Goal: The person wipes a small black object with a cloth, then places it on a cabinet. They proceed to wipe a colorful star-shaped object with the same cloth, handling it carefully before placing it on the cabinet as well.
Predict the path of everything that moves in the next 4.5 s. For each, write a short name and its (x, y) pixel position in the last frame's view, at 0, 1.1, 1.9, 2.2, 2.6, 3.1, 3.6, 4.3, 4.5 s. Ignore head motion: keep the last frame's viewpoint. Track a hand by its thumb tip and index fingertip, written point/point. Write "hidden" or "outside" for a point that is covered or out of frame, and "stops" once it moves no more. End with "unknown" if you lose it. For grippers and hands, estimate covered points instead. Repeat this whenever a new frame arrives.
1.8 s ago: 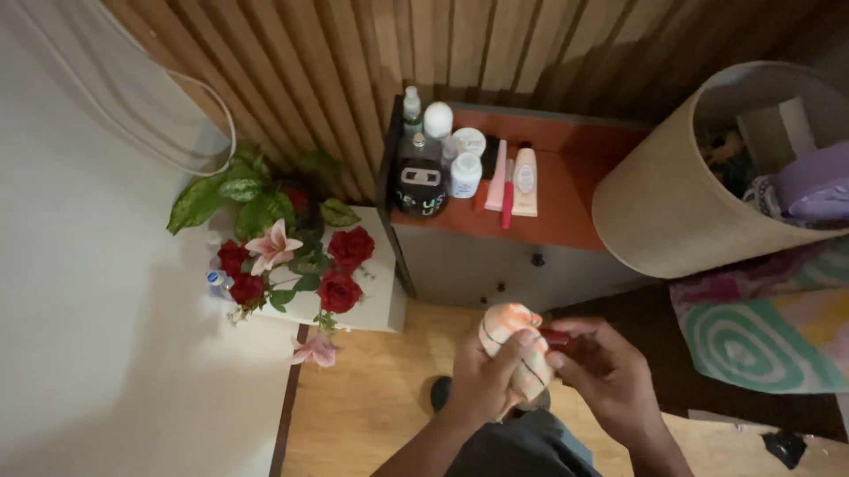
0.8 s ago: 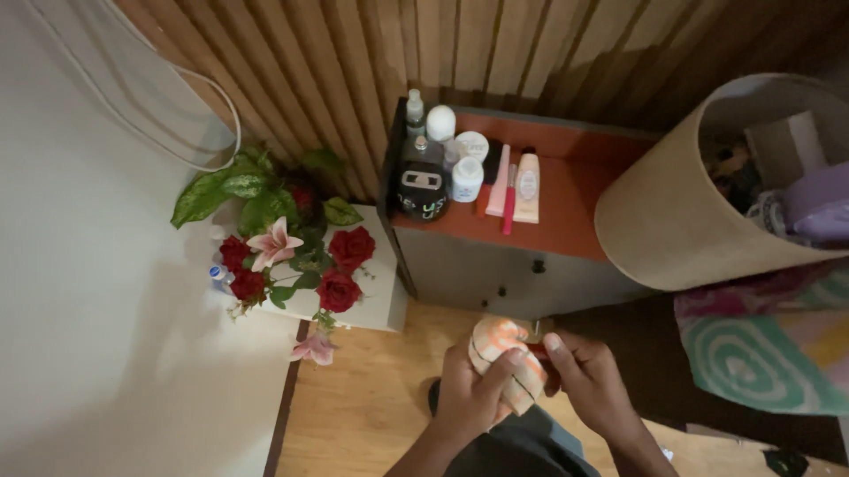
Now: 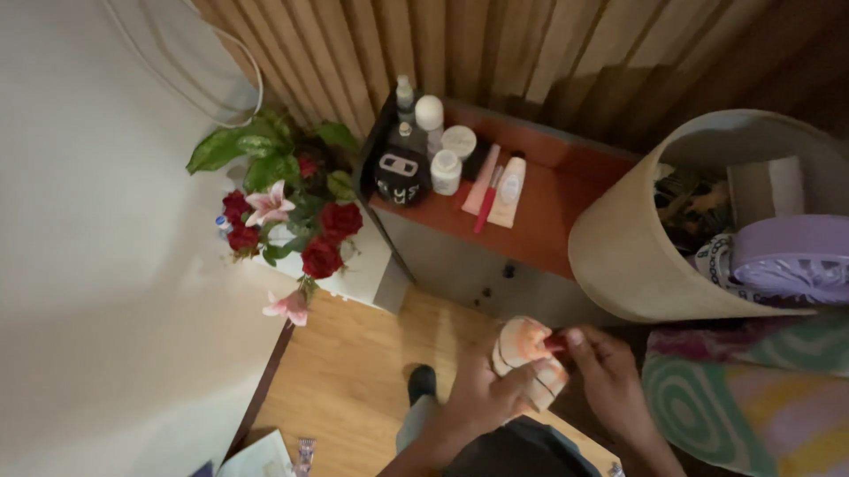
orange and white checked cloth: (528, 358) (453, 255) (459, 271) (456, 281) (448, 270) (454, 270) (456, 274) (545, 339) (605, 404)
red lip tint with pink cap: (554, 343) (502, 286) (520, 240) (523, 165) (521, 166) (514, 162) (508, 167) stops
left hand: (537, 370)/(540, 337) (447, 235)/(470, 240) (463, 256)/(471, 264) (460, 269)/(467, 271) (455, 256)/(460, 262) (462, 259)/(465, 263) (462, 262)/(469, 267) (552, 329)/(558, 335) (615, 395)/(615, 405)
right hand: (574, 337)/(552, 343) (494, 304)/(502, 281) (509, 261)/(522, 262) (516, 188)/(532, 191) (504, 190)/(523, 198) (505, 185)/(519, 180) (516, 187)/(526, 181) (568, 364)/(563, 348) (605, 421)/(600, 403)

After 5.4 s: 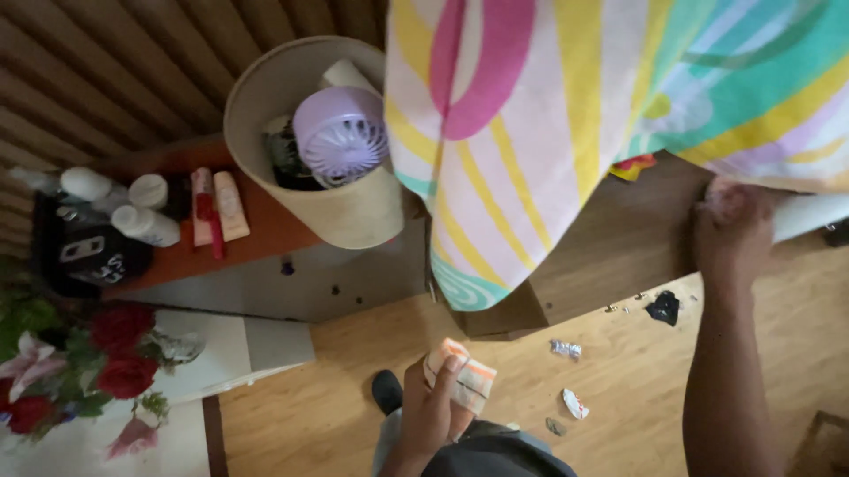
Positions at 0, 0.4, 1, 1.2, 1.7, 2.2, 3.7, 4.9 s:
orange and white checked cloth: (462, 378) (465, 379) (484, 397) (463, 386) (445, 367) (450, 370) (477, 365) (212, 364)
red and yellow star-shaped pouch: (631, 167) (631, 167) (631, 167) (631, 167) (631, 167) (631, 167) (656, 313) (254, 362)
small round pink container: (726, 200) (675, 193) (621, 244) (561, 298) (519, 304) (581, 234) (632, 227) hidden
flat pink case: hidden hidden (593, 260) (577, 270) (577, 270) (577, 270) (577, 270) hidden
cream cosmetic tube: (231, 205) (231, 205) (231, 205) (231, 205) (231, 205) (231, 205) (231, 205) (261, 203)
left hand: (454, 364)/(467, 365) (457, 363)/(468, 365) (454, 365)/(492, 374) (443, 372)/(473, 349) (439, 376)/(450, 331) (443, 369)/(454, 345) (448, 363)/(474, 337) (230, 359)/(241, 349)
right hand: (713, 207)/(736, 194) (662, 211)/(687, 189) (600, 274)/(637, 231) (554, 344)/(584, 286) (520, 339)/(525, 299) (575, 255)/(598, 226) (668, 271)/(657, 261) (230, 233)/(208, 191)

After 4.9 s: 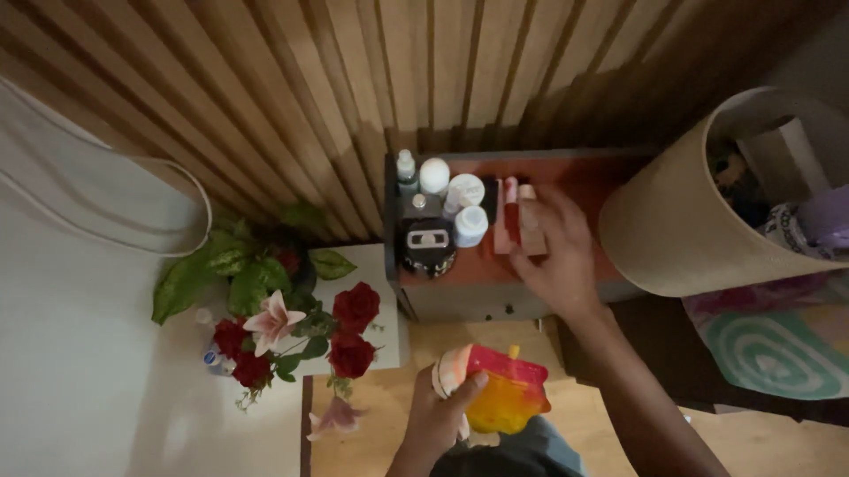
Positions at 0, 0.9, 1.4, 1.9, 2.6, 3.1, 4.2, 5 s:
orange and white checked cloth: (451, 378) (514, 298) (517, 292) (524, 292) (526, 287) (531, 285) (515, 306) (508, 306)
red lip tint with pink cap: (511, 201) hidden hidden hidden (524, 180) (533, 186) hidden hidden
red and yellow star-shaped pouch: (505, 390) hidden hidden hidden (518, 346) (518, 348) (512, 364) (511, 359)
cream cosmetic tube: (531, 221) hidden hidden hidden hidden hidden hidden (555, 235)
pink cosmetic tube: (501, 223) (506, 236) hidden hidden (519, 233) hidden hidden (520, 229)
small flat black case: (490, 199) (496, 194) (494, 193) (499, 192) (504, 193) (513, 196) hidden hidden
small orange-red lipstick: (487, 242) (487, 242) (493, 235) (500, 227) (504, 225) (511, 224) hidden (508, 235)
white pill bottle: (470, 225) (470, 225) (470, 225) (470, 225) (470, 225) (470, 225) (488, 208) (487, 214)
left hand: (478, 379)/(480, 369) (523, 312)/(503, 246) (525, 303)/(500, 240) (530, 301)/(509, 239) (534, 302)/(508, 232) (539, 297)/(513, 227) (520, 323)/(503, 247) (515, 318)/(495, 247)
right hand: (517, 249)/(524, 204) (505, 220)/(494, 191) (496, 216)/(486, 185) (507, 216)/(497, 188) (521, 220)/(512, 186) (527, 224)/(521, 189) (500, 227)/(498, 193) (474, 190)/(470, 170)

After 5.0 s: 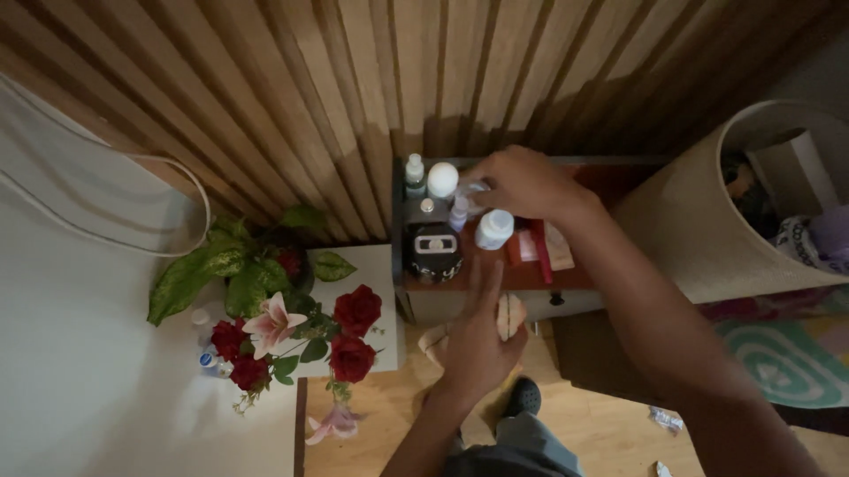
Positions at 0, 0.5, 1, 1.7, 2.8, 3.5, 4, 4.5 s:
small lavender spray bottle: (459, 211) (459, 211) (459, 211) (467, 208) (476, 211) stops
roll-on deodorant with white cap: (443, 180) (443, 180) (443, 180) (443, 180) (459, 172) (469, 170) hidden hidden
dark glass perfume bottle: (427, 209) (427, 209) (427, 209) (427, 209) (427, 209) (427, 209) (439, 198) (444, 200)
right hand: (477, 199)/(473, 178) (477, 203)/(476, 192) (488, 193)/(480, 179) (477, 209)/(476, 200) (470, 188)/(462, 163) (468, 181)/(472, 154) (447, 193)/(458, 194) (452, 194)/(467, 192)

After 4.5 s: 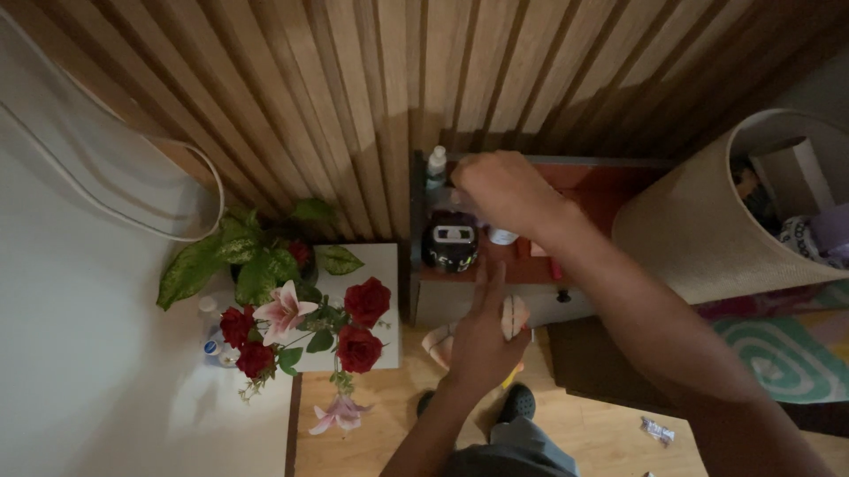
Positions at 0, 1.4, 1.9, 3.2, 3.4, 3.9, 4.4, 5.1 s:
orange and white checked cloth: (513, 319) (513, 320) (512, 320) (470, 322) (472, 323) (469, 323) (461, 314) (458, 351)
red and yellow star-shaped pouch: (512, 376) (512, 378) (510, 379) (496, 337) (498, 339) (495, 342) (486, 341) (496, 375)
green spray bottle with white top: (436, 166) (436, 168) (450, 171) stops
round black container with lettering: (452, 244) (452, 244) (452, 244) (465, 243) (468, 244) (470, 244) (464, 244) (457, 258)
left hand: (520, 333)/(498, 265) (519, 336)/(499, 268) (519, 335)/(498, 270) (485, 330)/(444, 279) (488, 331)/(449, 276) (481, 329)/(445, 275) (468, 327)/(435, 264) (482, 350)/(479, 340)
right hand: (461, 196)/(476, 195) (438, 171)/(430, 141) (454, 166)/(457, 166) (466, 266)/(481, 213) (476, 268)/(485, 210) (469, 267)/(487, 231) (451, 264)/(475, 239) (486, 378)/(496, 322)

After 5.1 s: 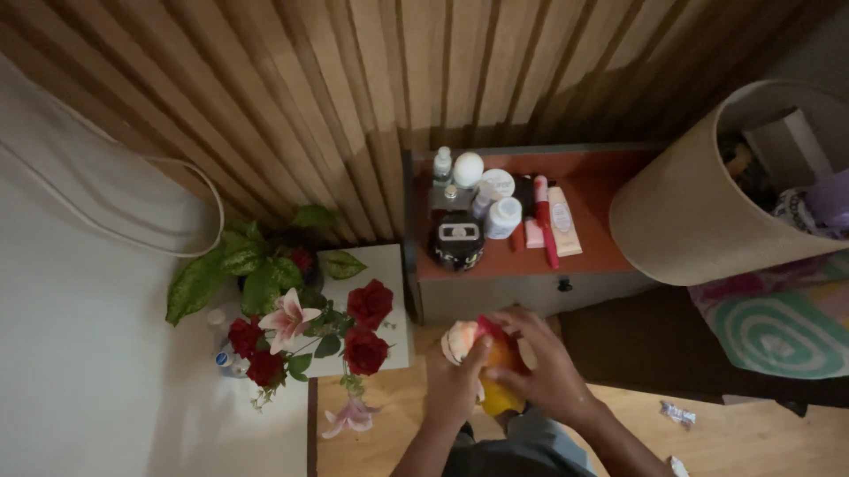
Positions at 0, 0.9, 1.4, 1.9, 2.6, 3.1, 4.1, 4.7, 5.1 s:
orange and white checked cloth: (459, 344) (562, 375) (667, 447) (614, 414) (538, 373) (520, 355) (488, 353) (539, 385) (577, 386)
red and yellow star-shaped pouch: (497, 367) (595, 398) outside (670, 437) (490, 368) (479, 353) (507, 357) (548, 345) (588, 348)
cream cosmetic tube: (562, 220) (562, 220) (562, 220) (562, 220) (562, 220) (542, 215) (563, 228) stops
left hand: (483, 343)/(480, 333) (570, 406)/(566, 362) (675, 466)/(679, 415) (630, 447)/(648, 391) (465, 348)/(482, 319) (467, 340)/(482, 335) (494, 373)/(505, 397) (540, 365)/(538, 329) (612, 395)/(566, 341)
right hand: (488, 370)/(495, 314) (597, 439)/(590, 361) outside/(676, 379) outside/(673, 408) (540, 313)/(532, 282) (537, 249)/(534, 242) (522, 352)/(505, 302) (567, 336)/(555, 287) (593, 323)/(589, 280)

